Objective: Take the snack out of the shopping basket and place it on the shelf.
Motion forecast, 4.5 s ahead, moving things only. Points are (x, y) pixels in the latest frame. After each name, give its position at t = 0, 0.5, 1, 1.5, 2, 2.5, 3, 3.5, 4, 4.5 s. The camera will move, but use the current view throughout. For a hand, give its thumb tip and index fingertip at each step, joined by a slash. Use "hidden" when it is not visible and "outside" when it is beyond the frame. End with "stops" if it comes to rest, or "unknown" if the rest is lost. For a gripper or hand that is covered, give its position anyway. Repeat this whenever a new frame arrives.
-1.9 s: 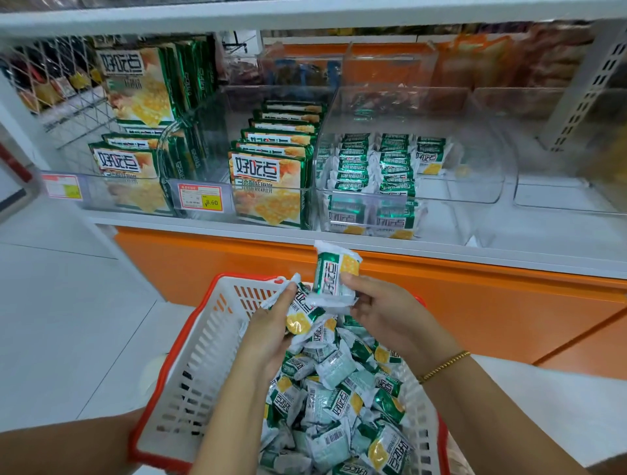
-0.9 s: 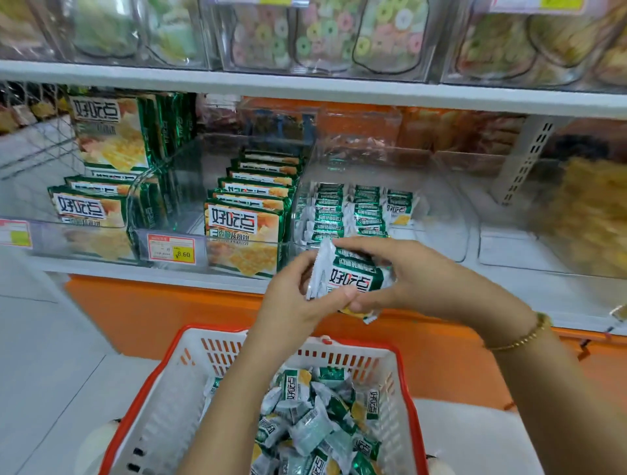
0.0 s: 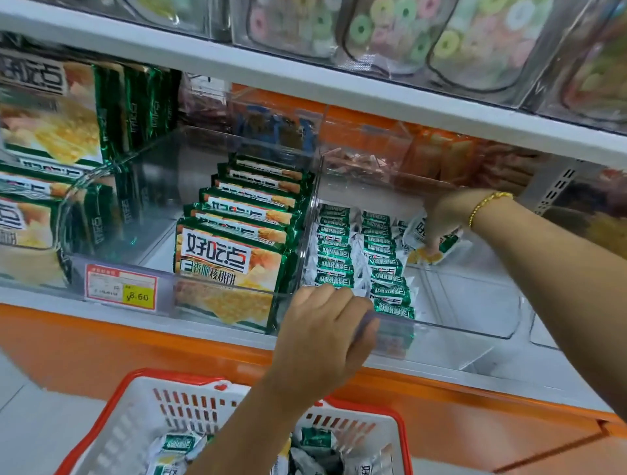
small green and white snack packet: (433, 240) (423, 229) (416, 247) (418, 266) (424, 269) stops
small green and white snack packet: (429, 229) (420, 217) hidden hidden hidden hidden hidden hidden hidden hidden
small green and white snack packet: hidden hidden hidden hidden hidden hidden outside (332, 474) (318, 447) (400, 284)
small green and white snack packet: hidden hidden hidden hidden hidden hidden hidden outside outside (378, 282)
left hand: (373, 313)/(367, 312) (412, 263)/(407, 231) (406, 272)/(382, 232) (408, 274)/(382, 233) (412, 269)/(404, 255) outside outside outside outside/(326, 452) (424, 274)/(386, 256)
right hand: (419, 251)/(429, 221) (421, 242)/(430, 213) (428, 243)/(414, 224) (420, 274)/(414, 235) (419, 249)/(433, 248) outside outside outside (324, 470)/(345, 458) (417, 321)/(390, 311)

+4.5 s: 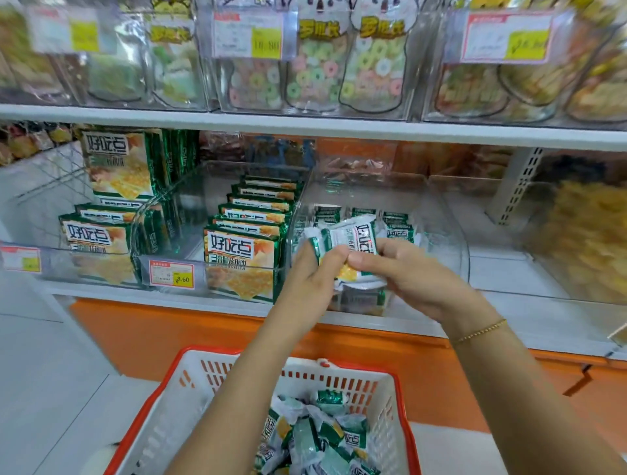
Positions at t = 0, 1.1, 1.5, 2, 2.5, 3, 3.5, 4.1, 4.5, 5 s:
small green and white snack packet: (353, 251) (412, 257) (403, 261) (397, 260) (402, 266) (402, 266) (402, 266) (402, 266) (402, 266) hidden
small green and white snack packet: hidden hidden hidden hidden hidden hidden outside (302, 457) (268, 423) (325, 312)
small green and white snack packet: hidden hidden hidden hidden hidden hidden (256, 467) (257, 434) (255, 404) (323, 283)
left hand: (345, 234)/(339, 232) (362, 277)/(351, 287) (362, 279)/(353, 286) (359, 283)/(350, 288) (276, 431)/(275, 426) (267, 448)/(251, 465) (266, 460)/(254, 467) (267, 446)/(254, 423) (244, 366)/(277, 401) (334, 307)/(301, 274)
right hand: (340, 262)/(336, 264) (411, 267)/(400, 246) (412, 271)/(400, 235) (403, 266)/(401, 271) (325, 425)/(332, 416) (331, 468)/(346, 433) (323, 472)/(345, 473) (307, 471)/(303, 434) (263, 438)/(271, 404) (322, 345)/(314, 287)

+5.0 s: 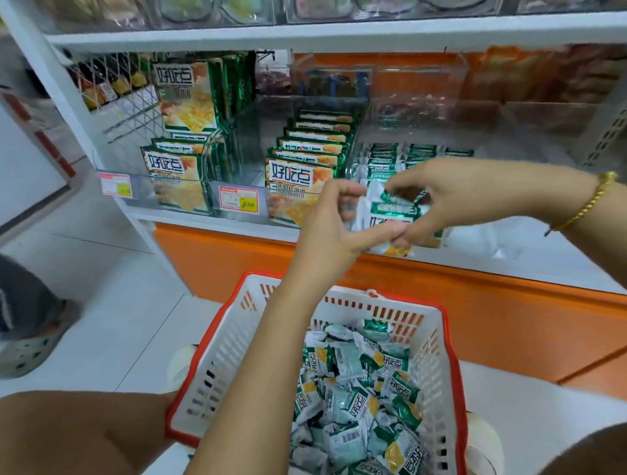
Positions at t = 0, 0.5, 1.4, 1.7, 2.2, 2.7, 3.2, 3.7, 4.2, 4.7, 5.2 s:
small green and white snack packet: (391, 223) (470, 192) (463, 213) (464, 219) stops
small green and white snack packet: (388, 199) (469, 173) hidden hidden hidden hidden hidden hidden hidden hidden hidden
small green and white snack packet: (404, 454) (404, 454) (404, 454) (404, 454) (404, 454) (403, 459) (392, 401) (396, 319) (404, 275) (510, 150) (523, 147)
small green and white snack packet: hidden hidden hidden hidden hidden (360, 403) (355, 398) (360, 327) (386, 265) (495, 132) (517, 134)
left hand: (398, 221)/(364, 192) (415, 224)/(397, 205) (462, 230)/(428, 205) (455, 227)/(433, 193) (350, 304)/(341, 320) (369, 414)/(350, 403) (365, 418)/(349, 407) (364, 326)/(342, 309) (404, 268)/(381, 249) (492, 150)/(474, 131) (460, 220)/(462, 205)
right hand: (386, 252)/(377, 206) (471, 209)/(481, 177) (473, 220)/(459, 192) (478, 213)/(472, 208) (407, 290)/(427, 287) (407, 458)/(409, 430) (399, 414)/(403, 398) (386, 318)/(389, 308) (397, 275)/(397, 253) (494, 178)/(483, 140) (513, 171)/(507, 137)

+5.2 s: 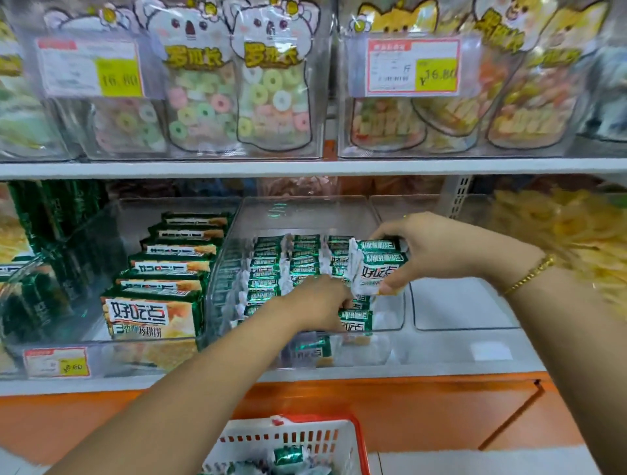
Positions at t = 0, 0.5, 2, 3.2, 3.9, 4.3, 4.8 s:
small green and white snack packet: (378, 269) (353, 312) (369, 289) (366, 316) (381, 260) (347, 255) (271, 224)
small green and white snack packet: (373, 248) (351, 303) (356, 343) stops
left hand: (347, 325)/(348, 304) (336, 319)/(327, 304) (347, 326)/(344, 315) (343, 322)/(360, 303) (368, 343)/(360, 308) (296, 288)/(296, 294) (275, 335)/(269, 342)
right hand: (377, 289)/(366, 249) (368, 327)/(351, 298) (370, 294)/(376, 273) (367, 318)/(365, 300) (383, 262)/(380, 240) (349, 262)/(356, 242) (267, 226)/(279, 218)

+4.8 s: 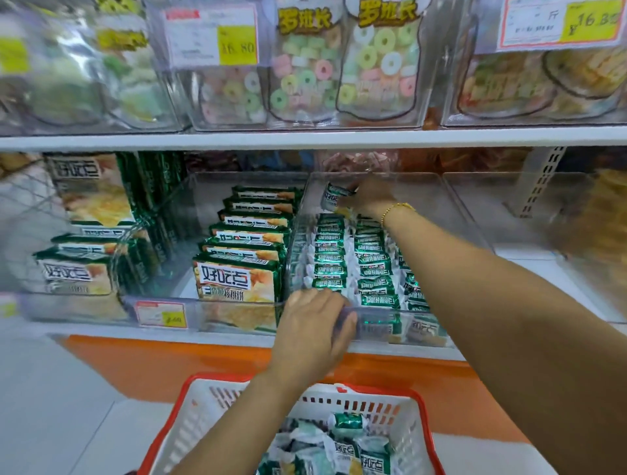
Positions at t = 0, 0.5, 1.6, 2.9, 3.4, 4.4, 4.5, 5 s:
small green and white snack packet: hidden hidden outside (339, 389) (316, 415) (320, 389) (322, 383) (329, 318)
small green and white snack packet: hidden hidden outside (268, 432) (265, 419) (271, 406) (270, 402) (313, 320)
left hand: (354, 308)/(345, 314) (354, 309)/(345, 317) outside (289, 433)/(301, 422) (275, 427)/(296, 416) (275, 417)/(284, 380) (284, 404)/(273, 369) (341, 334)/(332, 314)
right hand: (336, 201)/(346, 195) (335, 199)/(350, 194) outside (359, 410)/(318, 415) (325, 431)/(304, 411) (305, 432)/(311, 409) (311, 419)/(303, 399) (323, 326)/(348, 271)

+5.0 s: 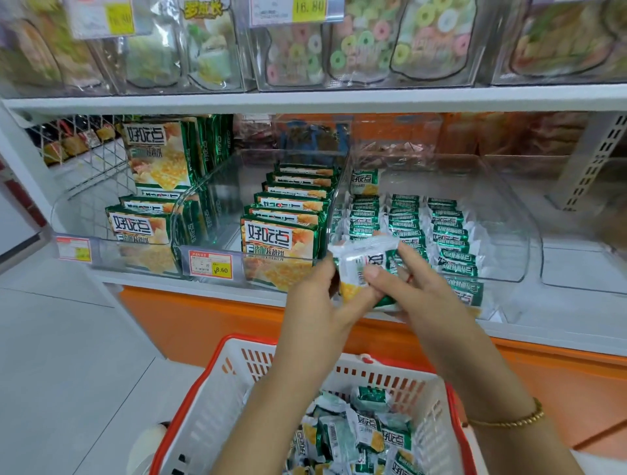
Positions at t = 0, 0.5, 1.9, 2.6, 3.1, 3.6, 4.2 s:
small green and white snack packet: (367, 266) (376, 187) (366, 197) stops
small green and white snack packet: (353, 266) (380, 174) (366, 182) stops
small green and white snack packet: hidden hidden (371, 441) (363, 449) (331, 435) (312, 414) (329, 301)
small green and white snack packet: hidden hidden hidden outside (296, 411) (300, 391) (328, 282)
left hand: (381, 275)/(372, 260) (346, 242)/(332, 209) (310, 422)/(301, 400) outside (306, 404)/(304, 386) (299, 360)/(317, 372) (337, 326)/(324, 278)
right hand: (364, 267)/(386, 229) (363, 188)/(375, 162) (355, 406)/(357, 403) (350, 456)/(360, 431) (335, 438)/(323, 412) (314, 419)/(316, 391) (331, 316)/(323, 266)

